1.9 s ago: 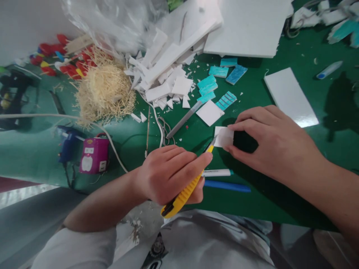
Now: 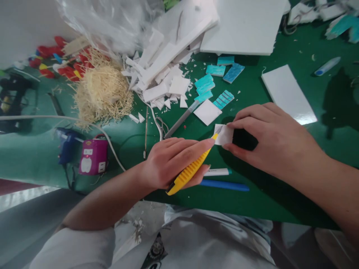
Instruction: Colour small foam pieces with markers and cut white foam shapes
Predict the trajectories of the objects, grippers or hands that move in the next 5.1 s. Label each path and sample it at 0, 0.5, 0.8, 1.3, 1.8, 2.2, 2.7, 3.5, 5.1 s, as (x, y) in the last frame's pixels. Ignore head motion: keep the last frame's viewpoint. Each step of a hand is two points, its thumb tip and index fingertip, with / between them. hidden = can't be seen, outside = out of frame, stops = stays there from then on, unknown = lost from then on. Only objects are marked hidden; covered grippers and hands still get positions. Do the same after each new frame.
yellow utility knife: (192, 166) (191, 164) (193, 164) (193, 164) (195, 164) (195, 166) (192, 168) (189, 179) hidden
small white foam piece: (223, 134) (223, 135) (224, 135) (224, 134) (223, 135) (223, 135) (223, 136) (223, 135) (222, 145)
left hand: (202, 163)/(221, 146) (201, 161)/(218, 143) (203, 162)/(217, 144) (206, 164)/(215, 146) (206, 165)/(217, 145) (203, 162)/(214, 148) (199, 163)/(212, 150) (195, 171)/(210, 156) unknown
right hand: (226, 140)/(227, 132) (227, 140)/(227, 134) (227, 140)/(228, 132) (227, 141)/(227, 131) (226, 140)/(228, 131) (225, 140)/(228, 130) (226, 140)/(228, 133) (226, 141)/(229, 135) (228, 130)/(225, 134)

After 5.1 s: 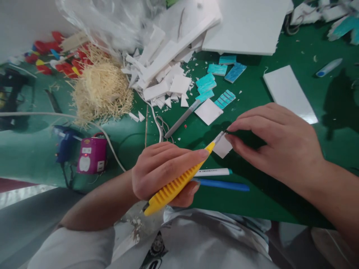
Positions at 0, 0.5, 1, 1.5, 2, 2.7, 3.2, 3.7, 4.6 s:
yellow utility knife: hidden (179, 176) (184, 178) (192, 177) stops
small white foam piece: (223, 145) (222, 144) (219, 141) (218, 138) stops
right hand: (230, 131)/(226, 134) (242, 137)/(219, 134) (230, 144)/(222, 133) (228, 142)/(222, 133) (227, 142)/(220, 136) (227, 141)/(222, 136) (238, 130)/(228, 120) (224, 142)/(219, 134) (224, 143)/(220, 134)

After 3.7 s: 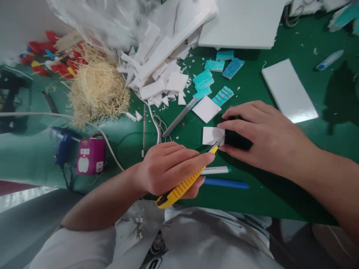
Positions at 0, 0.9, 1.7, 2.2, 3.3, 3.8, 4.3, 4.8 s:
yellow utility knife: (190, 178) (190, 177) (192, 184) (189, 188) (183, 197) (171, 216) (173, 190) (175, 167)
small white foam piece: (214, 136) (214, 136) (214, 136) (214, 136) (213, 136) (215, 136) (222, 136) (223, 133)
left hand: (198, 176)/(210, 159) (199, 176)/(212, 158) (198, 175)/(212, 162) (197, 177)/(211, 160) (195, 186)/(207, 166) (188, 191)/(203, 177) unknown
right hand: (223, 140)/(218, 132) (223, 140)/(218, 132) (222, 140)/(220, 133) (223, 140)/(217, 135) (222, 140)/(218, 133) (223, 138)/(218, 134) (234, 138)/(214, 122) (230, 139)/(214, 111)

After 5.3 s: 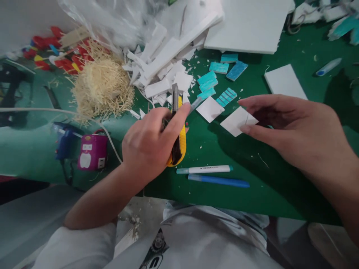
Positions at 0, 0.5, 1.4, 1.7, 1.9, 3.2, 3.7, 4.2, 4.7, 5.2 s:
yellow utility knife: (178, 127) (180, 127) (193, 122) stops
small white foam piece: (239, 122) (233, 126) (225, 144) (219, 143) (218, 143) (219, 150) (220, 143) (221, 149) (223, 152) (219, 147)
left hand: (178, 130)/(189, 108) (167, 128)/(188, 112) (215, 141)/(214, 142) (221, 147)/(220, 125) (219, 147)/(216, 140) (231, 168)/(228, 136) (217, 144)/(219, 145) (222, 148)/(222, 146) (223, 150)/(223, 151) (217, 141)/(219, 136)
right hand: (238, 126)/(236, 107) (232, 129)/(230, 116) (231, 139)/(222, 125) (224, 143)/(220, 124) (222, 144)/(221, 133) (222, 143)/(219, 128) (224, 141)/(226, 138) (227, 145)/(226, 153) (231, 149)/(229, 155) (224, 145)/(221, 145)

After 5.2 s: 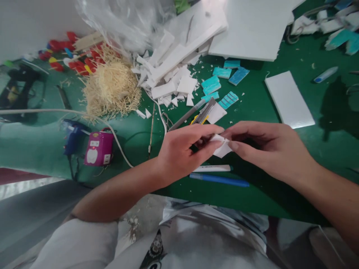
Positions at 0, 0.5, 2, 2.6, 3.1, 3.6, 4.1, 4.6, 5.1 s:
yellow utility knife: (197, 122) (197, 122) (195, 126) (198, 147) (207, 150) (210, 152) (201, 150) (209, 151) (201, 157)
small white foam piece: (221, 146) (217, 136) (225, 134) stops
left hand: (219, 140)/(221, 135) (209, 135)/(218, 124) (185, 136)/(189, 121) (187, 147)/(200, 136) (197, 154)/(208, 143) (200, 157)/(211, 146) (196, 153)/(222, 143) (195, 154)/(226, 139) (189, 162)/(217, 146)
right hand: (225, 144)/(222, 144) (229, 143)/(218, 126) (234, 136)/(218, 128) (236, 136)/(228, 129) (237, 138)/(229, 132) (235, 138)/(227, 131) (233, 136)/(223, 133) stops

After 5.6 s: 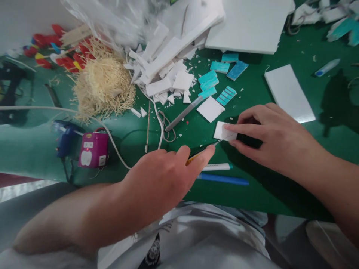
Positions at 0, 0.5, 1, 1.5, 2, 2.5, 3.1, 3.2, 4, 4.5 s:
yellow utility knife: (190, 159) (173, 142) (178, 142) (176, 140) (176, 140) (179, 137) (182, 134) (183, 133) (185, 132) (204, 152)
small white foam piece: (225, 132) (226, 128) (226, 130) (228, 130) (232, 127) (230, 129) (229, 131) stops
left hand: (174, 164)/(207, 148) (164, 150)/(192, 132) (182, 152)/(194, 136) (226, 164)/(224, 139) (221, 154)/(220, 140) (206, 130)/(204, 135) (187, 131)/(177, 135) (183, 136)/(173, 140) (171, 141)/(177, 138) (205, 144)/(211, 144)
right hand: (232, 135)/(223, 130) (244, 128)/(226, 122) (232, 136)/(223, 125) (232, 136)/(224, 126) (235, 132)/(226, 124) (241, 134)/(221, 126) (235, 133)/(222, 128) (237, 132)/(221, 127) (235, 134)/(222, 125) (237, 137)/(227, 112)

